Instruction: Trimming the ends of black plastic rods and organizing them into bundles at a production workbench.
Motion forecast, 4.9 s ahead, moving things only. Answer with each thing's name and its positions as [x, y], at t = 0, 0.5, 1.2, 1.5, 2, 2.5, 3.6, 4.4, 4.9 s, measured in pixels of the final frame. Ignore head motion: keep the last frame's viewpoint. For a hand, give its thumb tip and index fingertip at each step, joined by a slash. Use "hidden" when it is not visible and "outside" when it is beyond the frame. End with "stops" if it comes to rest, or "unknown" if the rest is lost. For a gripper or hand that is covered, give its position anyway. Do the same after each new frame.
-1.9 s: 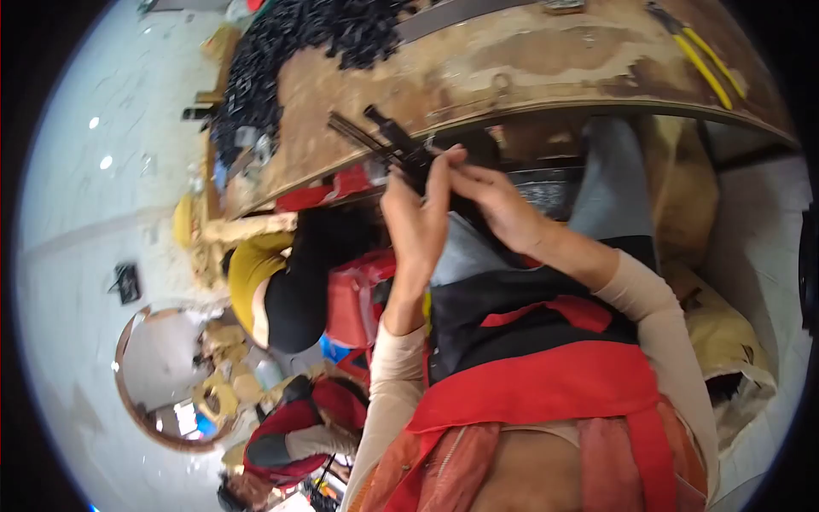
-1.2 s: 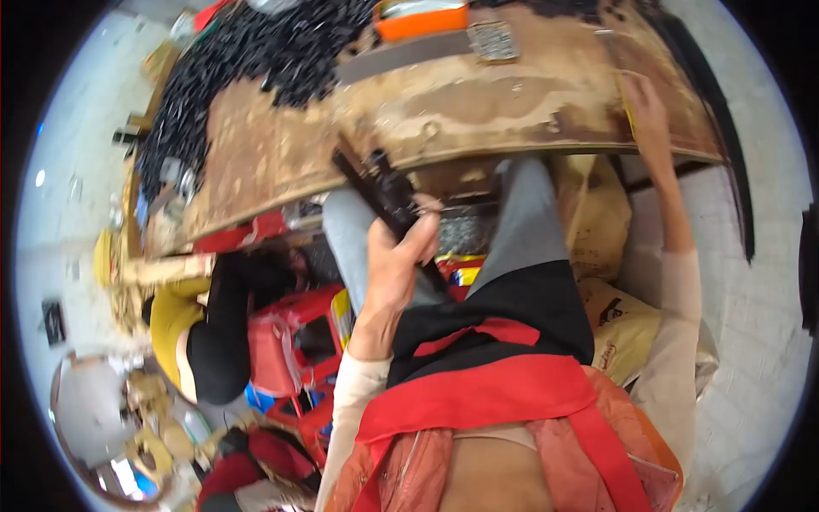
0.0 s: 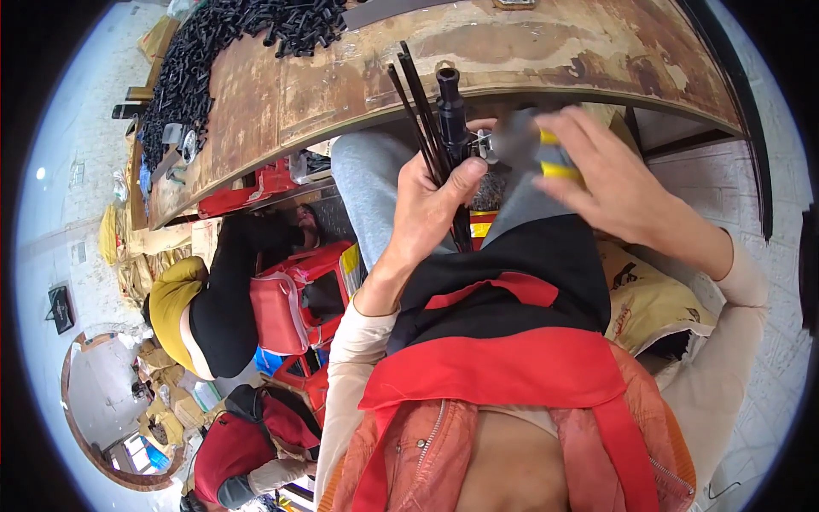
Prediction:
yellow-handled end-cutting pliers: [537, 151] [537, 144] [537, 190] [534, 173] [532, 181] [531, 159] [532, 152] [553, 172] [547, 165]
left hand: [486, 162]/[491, 134] [479, 152]/[490, 131] [473, 167]/[492, 146] [472, 165]/[484, 157] [466, 165]/[463, 187] [466, 151]/[467, 157] [469, 155]/[460, 163] [487, 160]/[483, 166] [483, 142]/[483, 118]
right hand: [548, 175]/[542, 122] [555, 176]/[551, 133] [545, 224]/[538, 190] [549, 195]/[543, 176] [523, 195]/[545, 209] [528, 186]/[547, 187] [562, 162]/[522, 118] [563, 194]/[548, 153] [560, 181]/[555, 135]

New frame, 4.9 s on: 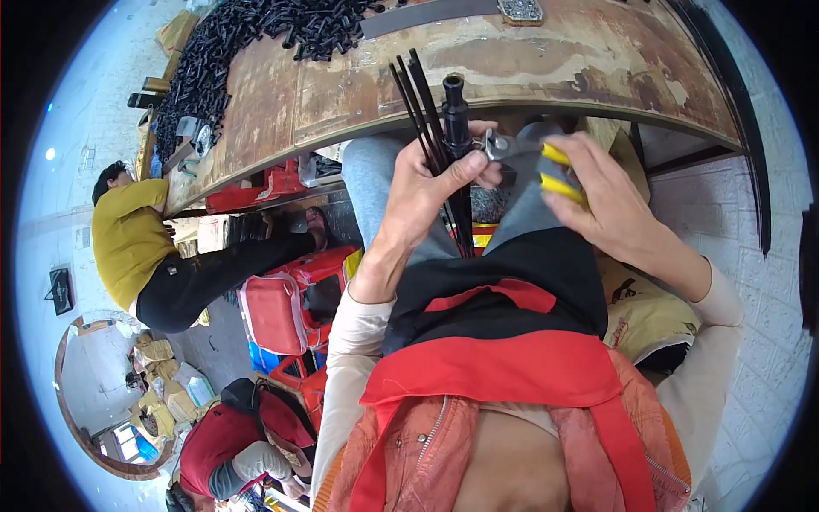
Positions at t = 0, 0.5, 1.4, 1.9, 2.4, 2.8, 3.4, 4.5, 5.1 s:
bundle of black rods with plastic sleeve: [450, 154] [448, 152] [454, 162] [453, 163] [449, 133] [443, 136] [433, 162] [450, 173] [443, 170]
yellow-handled end-cutting pliers: [543, 164] [533, 162] [532, 194] [539, 196] [509, 15] outside [545, 37] [528, 151] [521, 146]
left hand: [485, 147]/[486, 125] [478, 159]/[492, 147] [483, 177]/[482, 159] [489, 182]/[488, 163] [464, 135]/[480, 131] [459, 141]/[473, 137] [449, 163]/[463, 152] [434, 170]/[487, 141] [433, 168]/[479, 137]
right hand: [557, 186]/[553, 142] [547, 193]/[552, 148] [532, 201]/[529, 223] [532, 210]/[553, 243] [538, 16]/[529, 7] [517, 3]/[525, 1] [521, 50]/[512, 60] [488, 175]/[489, 165] [484, 173]/[484, 165]

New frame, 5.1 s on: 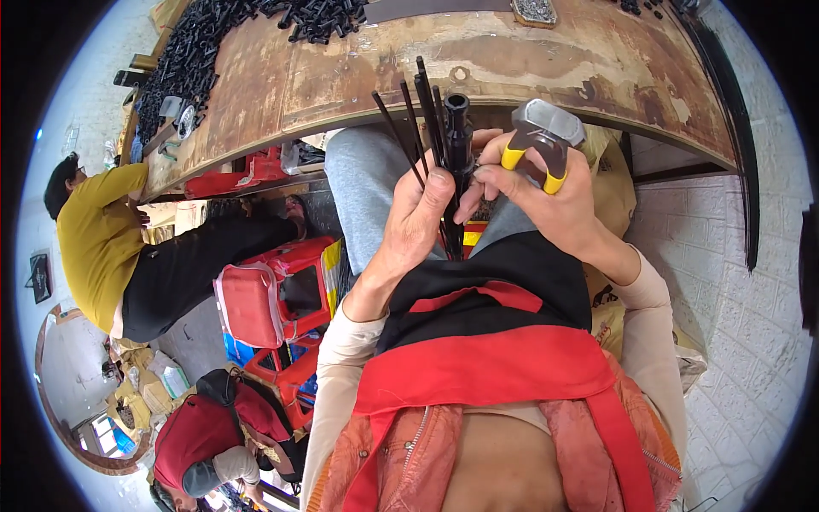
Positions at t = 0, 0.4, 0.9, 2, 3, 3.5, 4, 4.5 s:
bundle of black rods with plastic sleeve: [448, 170] [452, 173] [440, 165] [441, 168] [433, 155] [326, 143] [587, 156] [499, 178]
yellow-handled end-cutting pliers: [537, 154] [534, 166] [508, 102] [533, 205] [531, 171] [586, 69] stops
left hand: [441, 169]/[487, 136] [450, 174]/[487, 139] [420, 156]/[468, 117] [421, 159]/[477, 160] [415, 140]/[463, 142] [160, 174]/[193, 130] [416, 155]/[446, 151] [479, 151]/[483, 126]
right hand: [489, 175]/[490, 167] [494, 170]/[494, 156] [488, 156]/[496, 146] [535, 219]/[525, 217] [529, 187]/[521, 156] [511, 237]/[498, 213] [693, 180]/[714, 158] [495, 171]/[503, 153]

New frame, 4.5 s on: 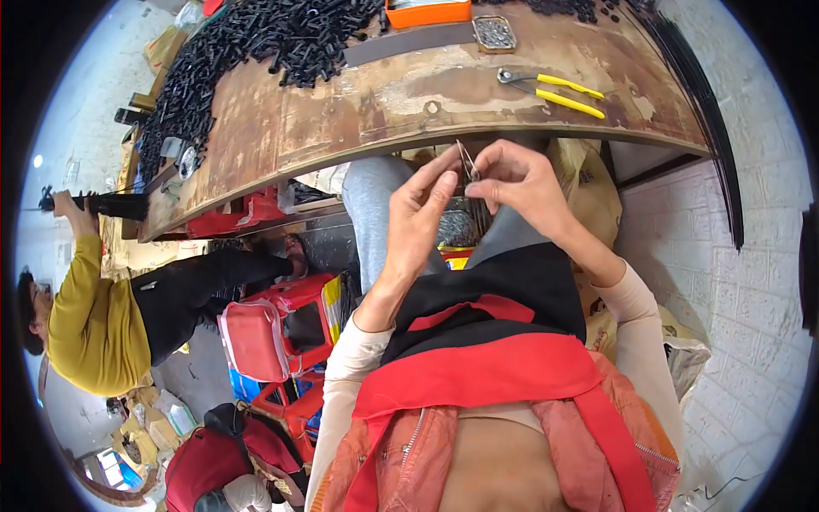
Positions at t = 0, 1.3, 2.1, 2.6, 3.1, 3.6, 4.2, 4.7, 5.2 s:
bundle of black rods with plastic sleeve: [476, 198] [472, 230] [456, 180] [458, 187] [479, 190] [489, 217] [489, 214] [507, 210] [528, 209]
small round black plastic cap: hidden hidden [543, 1] [528, 5] [506, 102] [530, 134] [530, 144] [564, 148] [586, 161]
left hand: [455, 175]/[459, 153] [464, 204]/[467, 200] [453, 167]/[451, 153] [461, 175]/[441, 172] [501, 158]/[503, 136] [514, 181]/[519, 148] [519, 175]/[519, 151] [537, 180]/[536, 156] [544, 182]/[549, 171]
right hand: [472, 193]/[477, 175] [487, 225]/[503, 199] [522, 55]/[517, 49] [532, 18]/[532, 10] [520, 99]/[504, 95] [543, 131]/[528, 121] [545, 137]/[537, 132] [554, 178]/[566, 144] [575, 192]/[584, 165]

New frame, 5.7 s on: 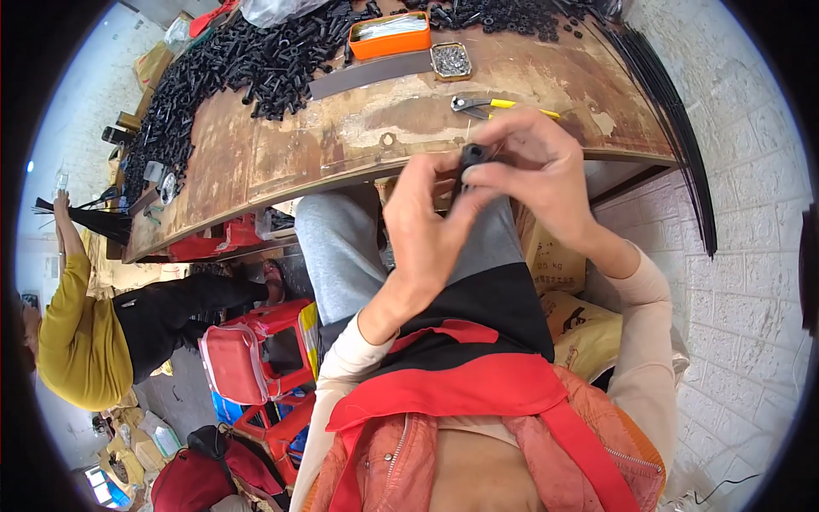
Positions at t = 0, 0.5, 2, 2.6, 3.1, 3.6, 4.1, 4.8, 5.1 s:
bundle of black rods with plastic sleeve: [458, 198] [407, 212] [343, 207] [360, 225] [366, 274] [368, 295] [352, 282] [357, 288] [361, 273]
yellow-handled end-cutting pliers: [499, 109] [499, 109] [499, 109] [515, 127] [427, 225] [444, 270] [419, 238] [436, 285] [428, 240]
small round black plastic cap: [473, 155] [371, 139] [311, 146] [320, 171] [336, 243] [341, 275] [319, 254] [327, 263] [331, 239]
left hand: [483, 183]/[457, 166] [407, 163]/[370, 131] [334, 160]/[336, 143] [358, 190]/[372, 163] [380, 242]/[387, 204] [399, 282]/[401, 232] [368, 260]/[381, 220] [353, 267]/[384, 224] [361, 244]/[381, 225]
right hand: [478, 176]/[481, 131] [412, 206]/[409, 199] [467, 183]/[466, 173] [492, 141]/[482, 137] [444, 220]/[402, 185] [449, 297]/[440, 250] [454, 261]/[443, 219] [458, 314]/[431, 279] [450, 258]/[442, 232]

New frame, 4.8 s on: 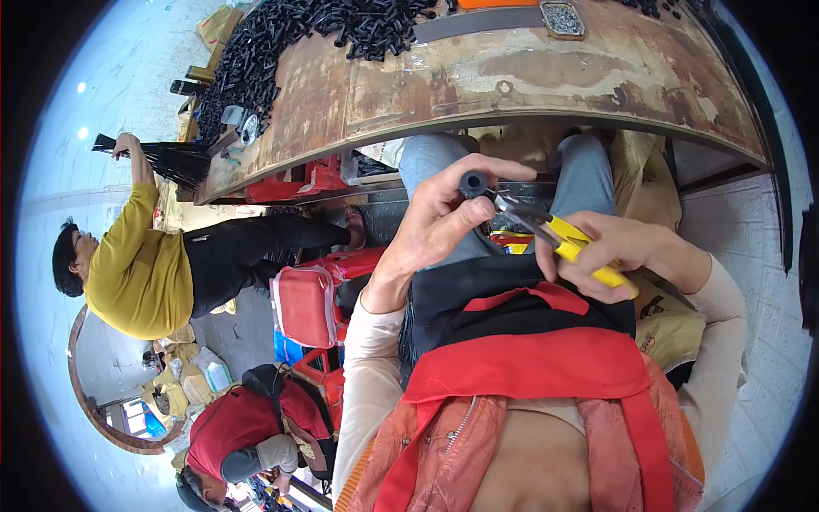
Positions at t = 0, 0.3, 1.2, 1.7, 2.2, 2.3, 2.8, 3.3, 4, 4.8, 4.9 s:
bundle of black rods with plastic sleeve: [482, 225] [485, 212] [467, 171] [486, 163] [489, 181] [493, 187] [521, 206] [519, 203] [499, 201] [481, 209] [482, 207]
yellow-handled end-cutting pliers: [558, 236] [550, 189] [574, 52] [546, 16] outside [587, 13] [607, 110] [595, 108] [554, 90] [569, 180] [569, 179]
small round black plastic cap: [473, 184] [470, 165] [435, 133] [478, 129] [480, 139] [488, 137] [522, 134] [515, 131] [497, 130] [485, 143] [485, 142]
left hand: [489, 199]/[512, 164] [492, 179]/[507, 166] [459, 138]/[469, 120] [498, 128]/[503, 123] [492, 138]/[512, 119] [492, 137]/[514, 114] [518, 136]/[551, 111] [506, 128]/[547, 109] [487, 126]/[524, 101] [473, 142]/[507, 160] [472, 145]/[507, 163]
right hand: [575, 269]/[548, 231] [568, 211]/[561, 184] [588, 63]/[579, 49] [569, 20]/[562, 13] [561, 13]/[559, 17] [562, 33]/[558, 36] [554, 142]/[548, 142] [546, 139]/[540, 139] [522, 130]/[533, 118] [573, 188]/[573, 207] [573, 196]/[583, 226]

